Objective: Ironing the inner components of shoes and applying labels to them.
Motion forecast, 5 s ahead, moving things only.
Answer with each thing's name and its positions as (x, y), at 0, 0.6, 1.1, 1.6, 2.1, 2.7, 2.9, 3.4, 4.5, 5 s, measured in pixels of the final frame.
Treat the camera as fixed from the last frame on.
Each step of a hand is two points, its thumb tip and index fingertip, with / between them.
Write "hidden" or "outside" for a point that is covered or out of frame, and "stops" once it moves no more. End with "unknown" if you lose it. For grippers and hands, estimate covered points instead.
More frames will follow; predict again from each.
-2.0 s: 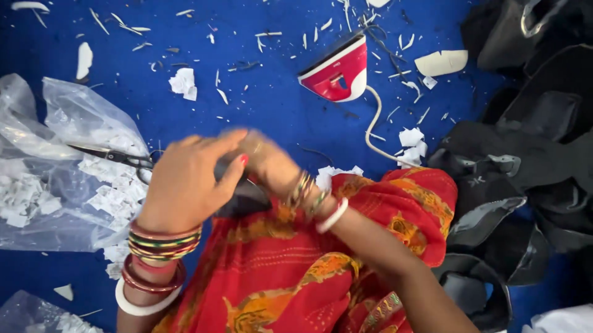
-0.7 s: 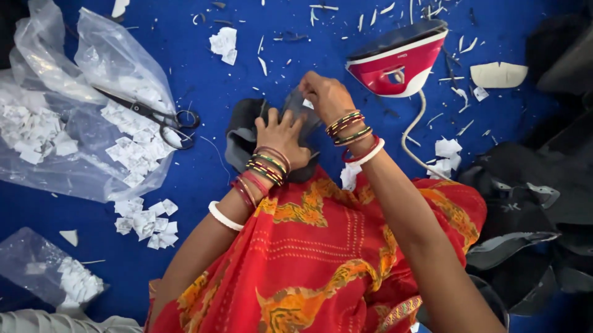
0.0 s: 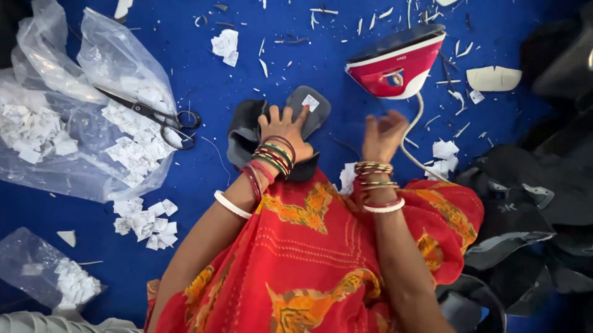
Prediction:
pink and white electric iron: (397, 65) (342, 87) (325, 65) (319, 88) (316, 88) (331, 33) (365, 56) (431, 53) (399, 38) (397, 64)
black shoe upper with grey tongue: (274, 135) (274, 135) (276, 130) (286, 140) (282, 140) (286, 142) (294, 143) (323, 136) hidden hidden
small white label: (310, 103) (314, 105) (326, 111) (326, 111) (326, 111) (326, 111) (326, 111) (342, 116) hidden hidden
left hand: (311, 150)/(306, 106) (309, 150)/(309, 108) (299, 149)/(306, 130) (303, 161)/(265, 101) (301, 162)/(264, 101) (303, 167)/(269, 104) (306, 173)/(288, 113) (304, 156)/(287, 139) (232, 140)/(221, 105) (224, 147)/(215, 117)
right hand: (370, 114)/(391, 107) (325, 84)/(352, 75) (306, 62)/(332, 51) (300, 89)/(321, 81) (294, 87)/(317, 78) (330, 30)/(344, 24) (401, 58)/(382, 65) (344, 187)/(366, 148) (368, 81)/(404, 57) (461, 79)/(487, 68)

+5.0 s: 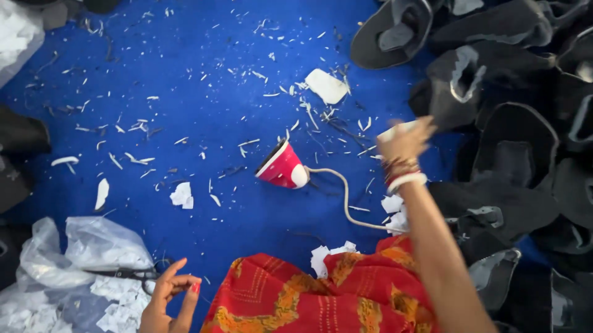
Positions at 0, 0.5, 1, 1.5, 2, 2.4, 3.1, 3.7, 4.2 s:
black shoe upper with grey tongue: hidden (498, 82) (330, 258) outside (266, 242) (276, 228) (267, 242) (268, 247) (271, 252)
left hand: (196, 289)/(183, 264) (205, 275)/(201, 252) (295, 237)/(302, 238) (256, 276)/(236, 236) (265, 253)/(272, 232) (274, 235)/(269, 219) (280, 240)/(268, 227) (283, 249)/(271, 232) (291, 257)/(239, 226)
right hand: (375, 143)/(390, 127) (540, 79)/(572, 36) (349, 192)/(347, 168) (257, 303)/(241, 305) (368, 171)/(363, 161) (480, 51)/(494, 7) (323, 299)/(330, 294) (347, 244)/(348, 241) (347, 248)/(348, 238)

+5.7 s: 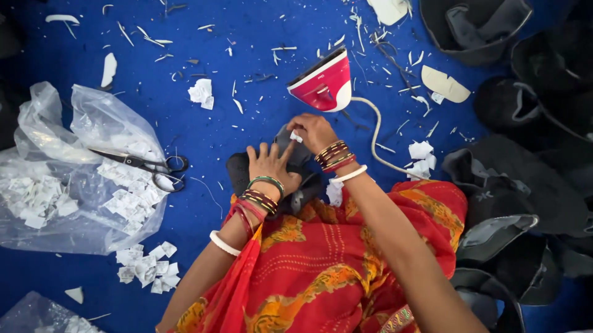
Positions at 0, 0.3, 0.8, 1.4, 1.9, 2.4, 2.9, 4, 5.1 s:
pink and white electric iron: (323, 83) (323, 83) (323, 83) (317, 118) (309, 131) (312, 139) (310, 65) (327, 84) (327, 84)
left hand: (293, 175)/(291, 138) (294, 175)/(292, 138) (298, 175)/(292, 139) (297, 174)/(291, 140) (294, 174)/(287, 156) (292, 174)/(284, 163) (305, 181)/(288, 155) (229, 185)/(232, 154) (303, 199)/(311, 171)
right hand: (296, 131)/(291, 127) (298, 132)/(298, 128) (326, 121)/(347, 109) (290, 129)/(310, 115) (286, 136)/(304, 123) (291, 142)/(306, 126) (333, 66)/(327, 66) outside (547, 156)/(585, 144)

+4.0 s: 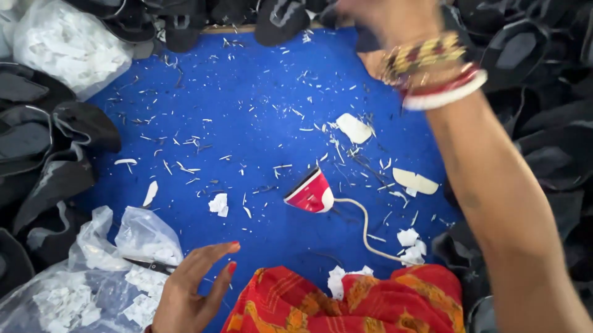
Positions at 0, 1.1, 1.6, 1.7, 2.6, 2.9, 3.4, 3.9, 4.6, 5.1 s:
black shoe upper with grey tongue: hidden (508, 233) (270, 247) (266, 250) (270, 258) (279, 253) stops
small white label: hidden hidden hidden hidden hidden hidden hidden (300, 227) (294, 219) (292, 218)
left hand: (231, 270)/(234, 244) (292, 280)/(297, 255) (219, 242)/(240, 234) (214, 245)/(240, 241) (299, 261)/(292, 240) (298, 262)/(293, 237) (299, 261)/(294, 235) (298, 258)/(289, 234) (303, 263)/(292, 223) (306, 262)/(291, 221)
right hand: (333, 77)/(326, 75) (507, 229)/(538, 217) (298, 277)/(306, 233) (276, 294)/(289, 235) (287, 236)/(278, 228) (175, 279)/(173, 279) (172, 276)/(166, 278) (307, 226)/(306, 224) (297, 216)/(298, 215) (321, 205)/(339, 192)

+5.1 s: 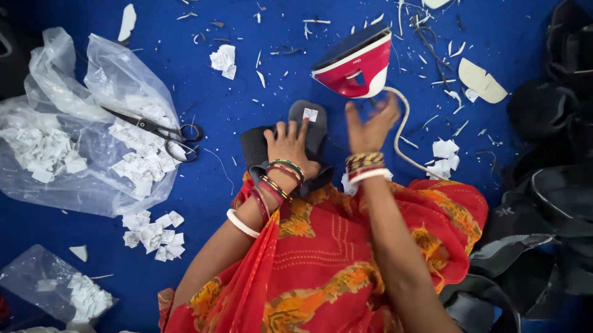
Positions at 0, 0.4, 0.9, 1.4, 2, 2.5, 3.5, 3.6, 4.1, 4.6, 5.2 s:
pink and white electric iron: (355, 64) (329, 83) (323, 82) (314, 97) (317, 98) (356, 59) (421, 97) stops
black shoe upper with grey tongue: (519, 236) (519, 236) (519, 236) (519, 236) (519, 236) (519, 236) (519, 236) (519, 236) (519, 236) (388, 177) (282, 192)
left hand: (313, 167)/(304, 117) (312, 167)/(304, 117) (307, 165)/(302, 138) (308, 167)/(302, 142) (308, 165)/(301, 140) (320, 183)/(307, 135) (266, 161)/(269, 139) (266, 161)/(270, 139) (273, 165)/(281, 143) (322, 194)/(317, 136) (277, 161)/(286, 138)
right hand: (348, 105)/(376, 93) (318, 85)/(340, 66) (298, 94)/(321, 76) (290, 101)/(309, 83) (295, 102)/(317, 82) (396, 60)/(371, 53) (505, 93)/(506, 81) (533, 115)/(537, 102) (508, 251)/(503, 218) (482, 154)/(485, 124) (297, 156)/(305, 135)

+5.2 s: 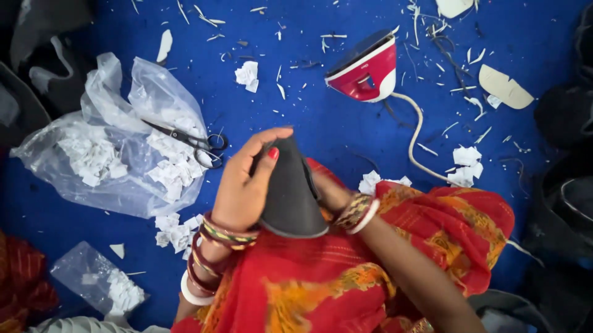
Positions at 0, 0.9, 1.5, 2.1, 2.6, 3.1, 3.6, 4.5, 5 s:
pink and white electric iron: (365, 70) (365, 70) (365, 70) (344, 52) (328, 101) (328, 108) (330, 120) (367, 66) (376, 68)
black shoe upper with grey tongue: (289, 185) (291, 160) (287, 156) (286, 156) (279, 158) (276, 158) (275, 162) (295, 158) (393, 223)
left hand: (280, 152)/(288, 131) (311, 150)/(303, 142) (309, 153)/(317, 125) (307, 148)/(314, 124) (307, 149)/(309, 128) (309, 165)/(304, 155) (307, 164)/(301, 156) (297, 164)/(305, 143) (287, 159)/(264, 107)
right hand: (309, 156)/(317, 136) (379, 177)/(381, 172) (323, 124)/(328, 119) (364, 84)/(389, 67) (314, 109)/(340, 103) (308, 120)/(334, 114) (304, 126)/(326, 117) (403, 74)/(380, 75) (360, 171)/(368, 157)

